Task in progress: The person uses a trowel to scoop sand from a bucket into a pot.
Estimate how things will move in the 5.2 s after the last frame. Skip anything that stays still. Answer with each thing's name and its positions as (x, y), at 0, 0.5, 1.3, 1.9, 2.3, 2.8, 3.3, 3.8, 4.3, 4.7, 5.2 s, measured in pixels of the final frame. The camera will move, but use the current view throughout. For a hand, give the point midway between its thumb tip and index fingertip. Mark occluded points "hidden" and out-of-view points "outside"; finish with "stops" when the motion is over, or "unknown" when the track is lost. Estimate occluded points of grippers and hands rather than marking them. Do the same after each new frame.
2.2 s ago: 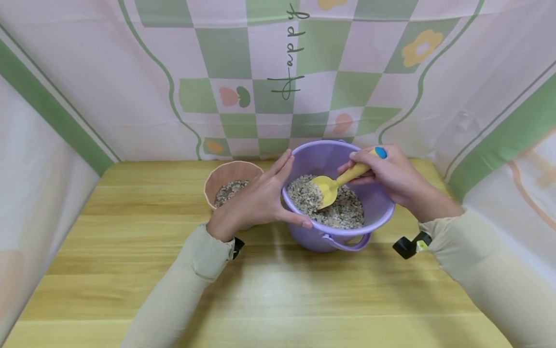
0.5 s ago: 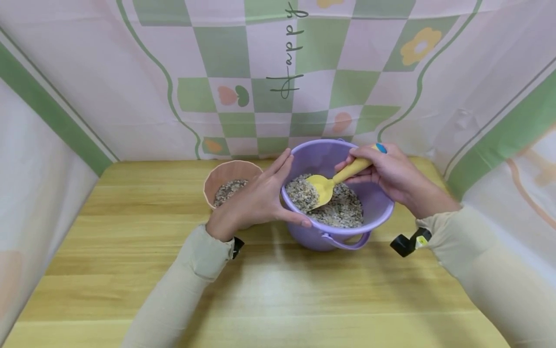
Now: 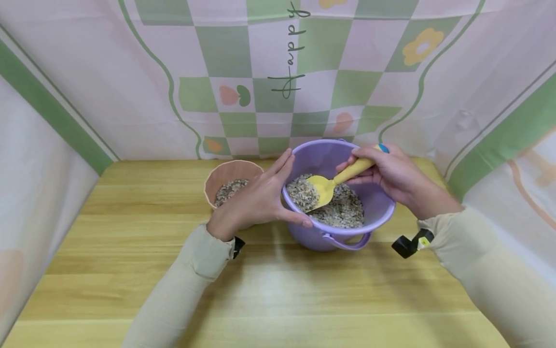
yellow plastic trowel: (338, 179) (338, 179) (339, 178) (339, 178) (339, 178) (342, 178) (345, 175) (349, 173) (355, 171) (355, 167) (354, 164)
right hand: (360, 158) (361, 157) (364, 156) (367, 154) (367, 155) (371, 154) (378, 150) (386, 149) (392, 145) (396, 140) (394, 137)

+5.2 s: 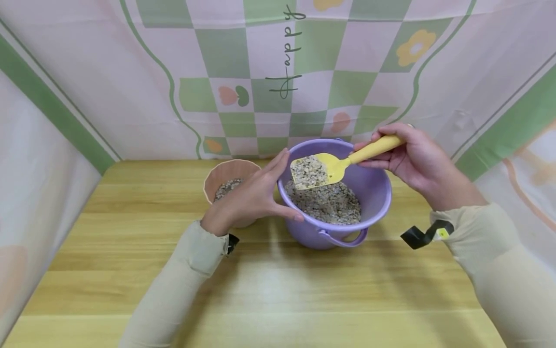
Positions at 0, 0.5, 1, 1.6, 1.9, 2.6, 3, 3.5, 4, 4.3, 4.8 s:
yellow plastic trowel: (348, 161) (342, 154) (334, 149) (318, 144) (307, 143) (293, 145) (288, 145) (286, 144) (279, 147) (277, 149) (276, 150)
left hand: (308, 181) (286, 180) (257, 179) (240, 183) stops
right hand: (388, 135) (381, 127) (374, 121) (355, 114) (342, 112) (321, 116) (316, 116) (311, 116) (303, 118) (297, 121) (293, 122)

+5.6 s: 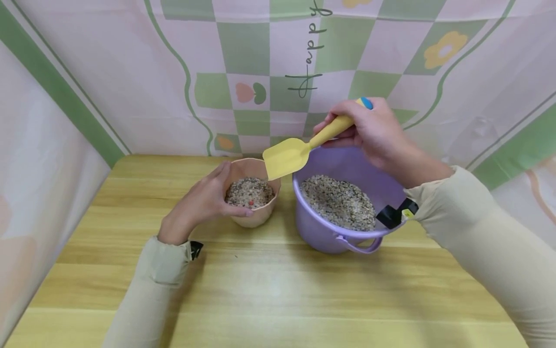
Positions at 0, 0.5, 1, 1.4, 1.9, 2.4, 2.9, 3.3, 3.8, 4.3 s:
yellow plastic trowel: (311, 145) (340, 138) (360, 145) (367, 157) (371, 163) (381, 168) (391, 174) (393, 176) (393, 180) (389, 182)
left hand: (254, 186) (256, 187) (257, 187) (258, 178) (275, 175) (298, 175) (320, 180) (327, 187) stops
right hand: (339, 115) (373, 110) (394, 119) (395, 132) (395, 139) (401, 143) (405, 149) (406, 151) (404, 158) (405, 163)

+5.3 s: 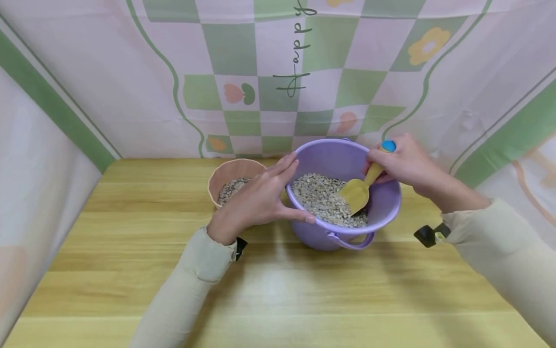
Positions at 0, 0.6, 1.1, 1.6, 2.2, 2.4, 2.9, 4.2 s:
yellow plastic trowel: (367, 181) (358, 182) (353, 182) (352, 182) (351, 181) (350, 181) (346, 179) (345, 181)
right hand: (376, 163) (369, 164) (363, 163) (363, 161) stops

